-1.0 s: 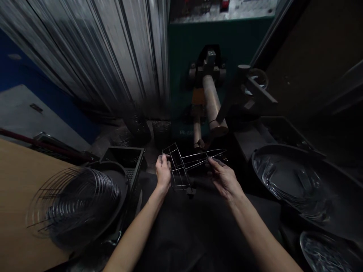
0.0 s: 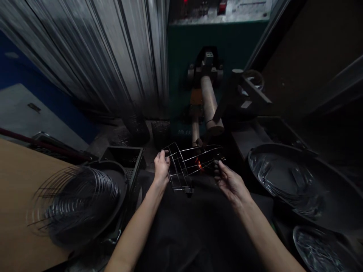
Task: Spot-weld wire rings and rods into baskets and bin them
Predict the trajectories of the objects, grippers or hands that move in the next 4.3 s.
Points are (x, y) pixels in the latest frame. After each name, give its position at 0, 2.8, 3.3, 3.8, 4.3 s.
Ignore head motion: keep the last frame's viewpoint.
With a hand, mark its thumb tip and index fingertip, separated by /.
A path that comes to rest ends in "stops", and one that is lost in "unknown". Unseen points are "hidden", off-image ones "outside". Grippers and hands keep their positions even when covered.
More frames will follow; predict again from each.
bent U-shaped wire rod: hidden hidden hidden (290, 186) (272, 193)
right hand: (216, 161)/(219, 162) (239, 220)/(234, 211) (299, 199)/(303, 198) (299, 184)/(301, 188) (321, 153)/(333, 161)

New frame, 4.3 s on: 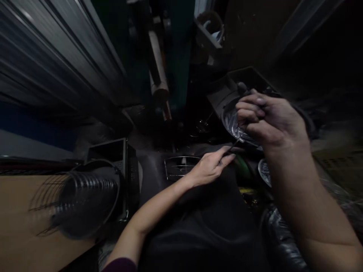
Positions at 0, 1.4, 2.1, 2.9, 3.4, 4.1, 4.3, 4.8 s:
round wire basket: (181, 168) (170, 137) (167, 131) (167, 132) (171, 137) stops
bent U-shaped wire rod: (237, 141) (166, 122) (165, 117) (172, 116) (178, 114) stops
bent U-shaped wire rod: hidden hidden hidden hidden hidden (260, 119) (249, 131) (189, 118)
left hand: (234, 158)/(239, 149) (168, 140)/(154, 119) (166, 135)/(152, 112) unknown
right hand: (254, 90)/(256, 95) (162, 107)/(169, 108) (163, 104)/(170, 106) (172, 99)/(173, 102) (251, 141)/(248, 139) (277, 88)/(273, 103) (258, 72)/(277, 79) (185, 108)/(186, 115)

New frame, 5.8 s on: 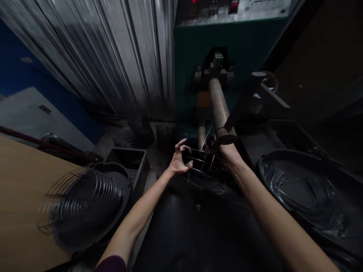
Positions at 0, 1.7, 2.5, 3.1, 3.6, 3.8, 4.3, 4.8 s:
round wire basket: (206, 170) (194, 261) outside (220, 271) (227, 264) (223, 261) (217, 250) (214, 247)
bent U-shaped wire rod: (205, 144) (195, 175) (205, 189) hidden hidden hidden hidden hidden
bent U-shaped wire rod: (216, 153) (213, 166) (213, 192) (219, 198) (217, 201) (212, 194) (236, 210) (243, 208)
left hand: (192, 162)/(185, 139) (184, 217)/(194, 194) (214, 197)/(220, 195) (225, 210)/(227, 203) (206, 246)/(204, 254) (194, 246)/(198, 250) (197, 248)/(199, 253) (223, 181)/(224, 182)
right hand: (211, 136)/(213, 137) (205, 169)/(203, 167) (208, 175)/(206, 170) (215, 248)/(210, 242) (210, 197)/(211, 202) (203, 187)/(202, 190) (236, 231)/(233, 234) (240, 235)/(237, 236)

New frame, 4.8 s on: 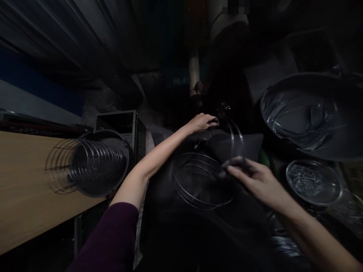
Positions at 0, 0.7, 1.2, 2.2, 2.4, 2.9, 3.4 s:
round wire basket: (203, 180) (204, 178) (209, 163) (202, 108) (201, 106) (204, 110) (199, 108)
bent U-shaped wire rod: hidden (206, 137) (201, 128) (192, 100) (191, 98) hidden hidden
bent U-shaped wire rod: (234, 144) (231, 145) (222, 124) (216, 92) (215, 91) (212, 91) (214, 86)
left hand: (216, 124)/(217, 125) (187, 194)/(203, 188) (193, 161)/(196, 138) (190, 113)/(185, 81) (189, 112)/(184, 79) (186, 111)/(179, 81) (180, 113)/(173, 85)
right hand: (228, 168)/(225, 168) (218, 157)/(219, 161) (211, 130)/(215, 130) (205, 70)/(215, 73) (203, 68)/(213, 72) (214, 54)/(218, 65) (204, 57)/(217, 56)

